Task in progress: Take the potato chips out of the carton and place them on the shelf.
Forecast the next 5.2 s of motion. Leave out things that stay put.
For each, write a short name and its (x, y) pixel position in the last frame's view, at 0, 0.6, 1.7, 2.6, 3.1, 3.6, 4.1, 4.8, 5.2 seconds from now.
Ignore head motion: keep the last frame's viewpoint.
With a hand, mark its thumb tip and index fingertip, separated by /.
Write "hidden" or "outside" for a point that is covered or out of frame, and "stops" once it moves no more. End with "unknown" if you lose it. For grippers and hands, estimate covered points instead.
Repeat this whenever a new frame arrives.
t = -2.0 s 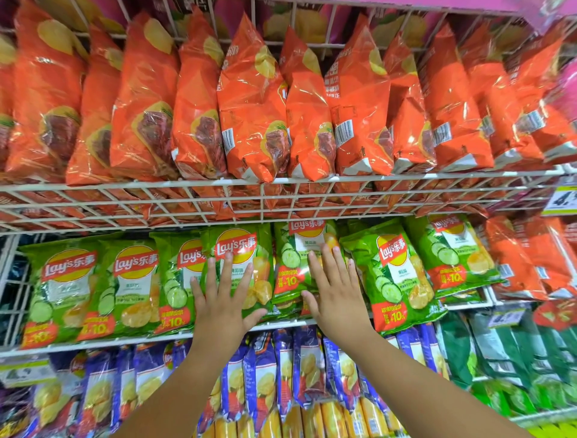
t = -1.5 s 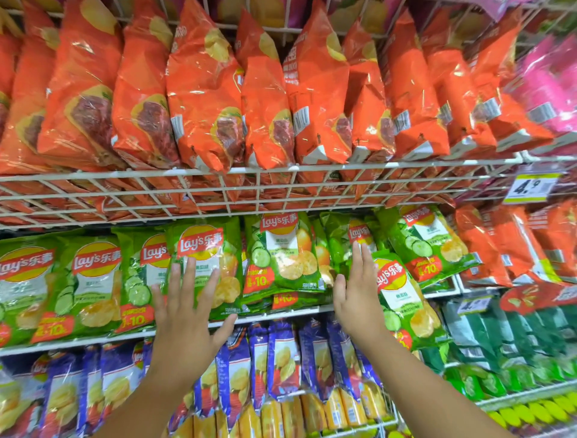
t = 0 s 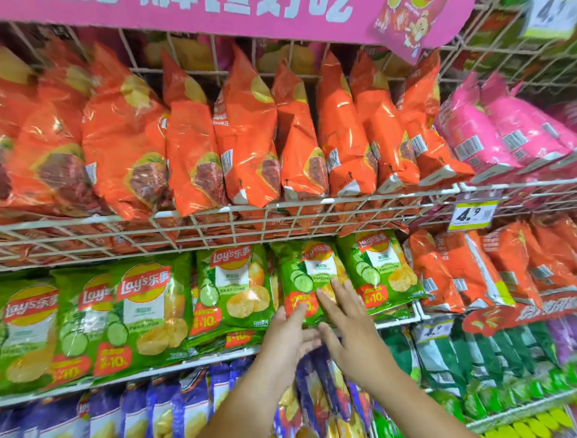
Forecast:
left hand: (307, 301)/(296, 299) (314, 306)/(293, 296) (315, 328)/(308, 302) (324, 352)/(317, 340) (321, 341)/(319, 308) (237, 386)/(218, 342) outside outside outside
right hand: (323, 320)/(319, 287) (323, 328)/(313, 282) (315, 347)/(317, 296) (326, 352)/(325, 321) (325, 371)/(322, 331) (305, 373)/(309, 328) outside/(326, 414) outside outside

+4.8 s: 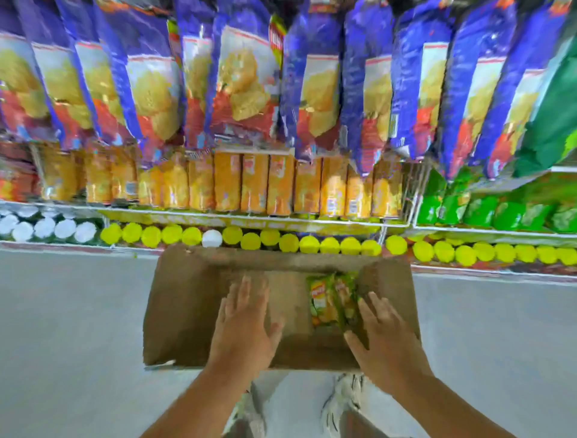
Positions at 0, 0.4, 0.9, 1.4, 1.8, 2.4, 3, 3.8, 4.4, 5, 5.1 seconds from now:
green Lay's cucumber chip bag: (323, 301) (323, 301) (323, 301) (323, 298) (315, 303) (260, 305) (22, 326) hidden hidden hidden hidden
green Lay's cucumber chip bag: (346, 297) (346, 297) (346, 297) (347, 294) (343, 300) (317, 307) (269, 297) hidden hidden hidden hidden
left hand: (283, 313)/(266, 277) (300, 310)/(286, 289) (314, 301)/(297, 296) (318, 300)/(314, 308) (315, 301)/(316, 307) (265, 292)/(259, 299) (88, 289)/(91, 265) unknown
right hand: (346, 328)/(361, 299) (345, 317)/(360, 299) (338, 296)/(351, 292) (341, 297)/(352, 299) (338, 304)/(340, 307) (315, 301)/(320, 302) (273, 290)/(296, 280) unknown

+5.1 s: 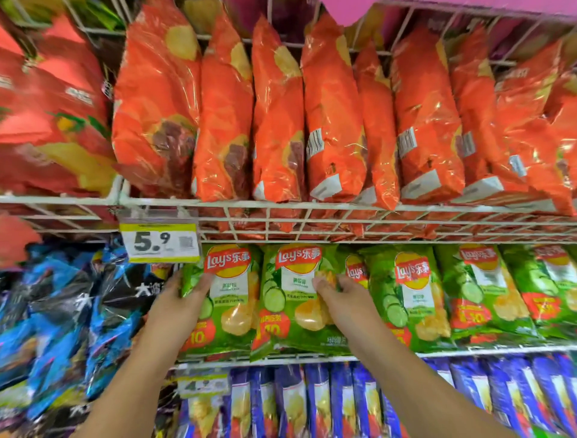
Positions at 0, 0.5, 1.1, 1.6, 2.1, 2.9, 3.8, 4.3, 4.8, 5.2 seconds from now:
green Lay's cucumber chip bag: (482, 291) (482, 291) (482, 291) (482, 291) (482, 291) (482, 291) (482, 291) (482, 291) (482, 291) (523, 361)
green Lay's cucumber chip bag: (298, 296) (292, 292) (293, 293) (293, 292) (292, 294) (293, 291) (307, 289) (307, 289) (293, 290) (290, 288)
green Lay's cucumber chip bag: (411, 296) (411, 296) (411, 296) (411, 296) (411, 296) (411, 296) (411, 296) (405, 290) (408, 287) (410, 280)
left hand: (210, 269)/(186, 266) (242, 285)/(232, 259) (279, 309)/(285, 277) (240, 312)/(227, 272) (240, 297)/(225, 258) (244, 314)/(230, 277) (306, 346)/(291, 301) (316, 330)/(301, 291) (346, 313)/(343, 276) (419, 290)/(411, 261)
right hand: (316, 276)/(315, 287) (308, 271)/(313, 276) (282, 294)/(286, 263) (280, 282)/(288, 252) (284, 284)/(297, 259) (277, 301)/(296, 260) (381, 327)/(396, 289) (382, 324)/(396, 281) (395, 316)/(395, 271) (431, 304)/(438, 268)

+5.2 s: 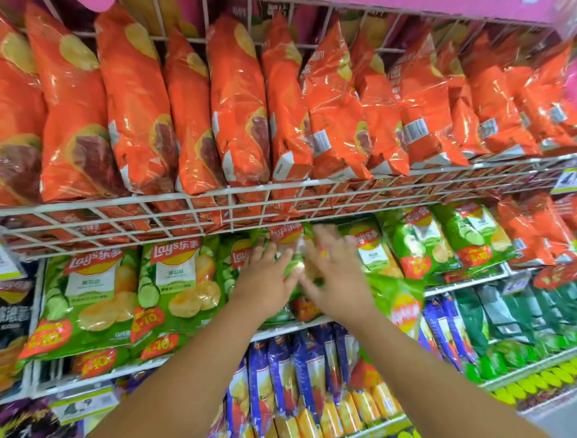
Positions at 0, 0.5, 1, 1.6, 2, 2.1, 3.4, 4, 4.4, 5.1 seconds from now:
green Lay's cucumber chip bag: (417, 242) (417, 242) (420, 247) (422, 243) (430, 250) (437, 249) stops
green Lay's cucumber chip bag: (392, 312) outside outside outside outside outside outside outside outside outside
left hand: (296, 266)/(291, 240) (313, 281)/(294, 253) (320, 299)/(310, 264) (335, 298)/(324, 263) (376, 321)/(360, 285) (388, 331)/(370, 295) outside outside outside outside
right hand: (306, 277)/(313, 243) (431, 355)/(438, 324) (421, 321)/(426, 282) (417, 310)/(421, 271) (434, 324)/(431, 282) (440, 325)/(434, 283) outside outside outside outside

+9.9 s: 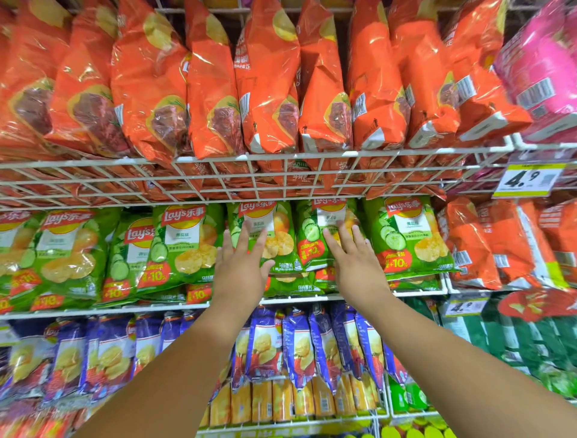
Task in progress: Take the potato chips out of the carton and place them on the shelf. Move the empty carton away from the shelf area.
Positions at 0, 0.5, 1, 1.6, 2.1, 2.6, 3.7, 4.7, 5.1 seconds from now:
left hand: (271, 257)/(263, 225) (272, 261)/(262, 225) (274, 293)/(260, 252) outside outside outside outside unknown
right hand: (344, 266)/(329, 224) (333, 268)/(332, 229) (327, 298)/(331, 256) outside outside outside outside outside outside

